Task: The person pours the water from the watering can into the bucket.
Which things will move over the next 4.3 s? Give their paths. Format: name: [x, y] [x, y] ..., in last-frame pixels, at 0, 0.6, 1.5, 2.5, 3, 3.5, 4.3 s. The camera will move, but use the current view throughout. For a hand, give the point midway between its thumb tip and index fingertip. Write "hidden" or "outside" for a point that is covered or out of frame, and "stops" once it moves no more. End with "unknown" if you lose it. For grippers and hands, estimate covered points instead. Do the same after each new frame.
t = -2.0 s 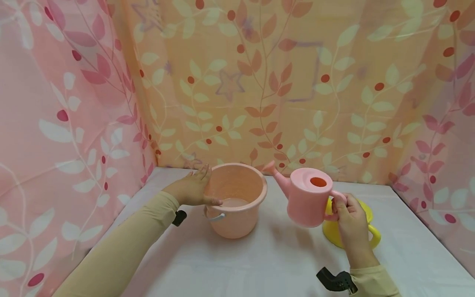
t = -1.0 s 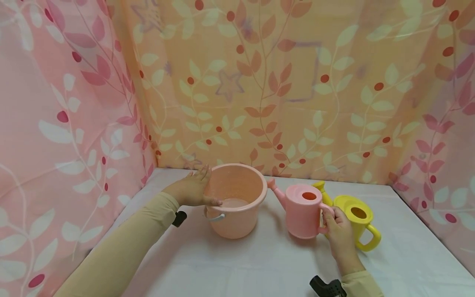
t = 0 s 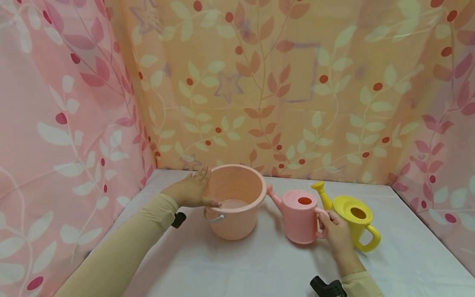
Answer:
right hand: [318, 214] [312, 228] [318, 232] [374, 215] [371, 228] [364, 235] [367, 233]

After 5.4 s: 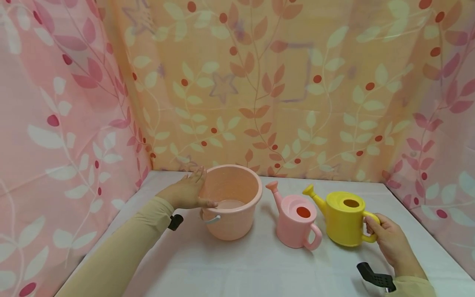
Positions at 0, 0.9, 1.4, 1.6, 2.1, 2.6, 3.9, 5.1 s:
yellow watering can: [344, 219] [343, 190] [333, 175] [329, 171] [319, 167] [309, 165] [289, 169] [288, 172]
right hand: [364, 220] [368, 191] [360, 172] [355, 165] [344, 157] [331, 153] [301, 155] [297, 158]

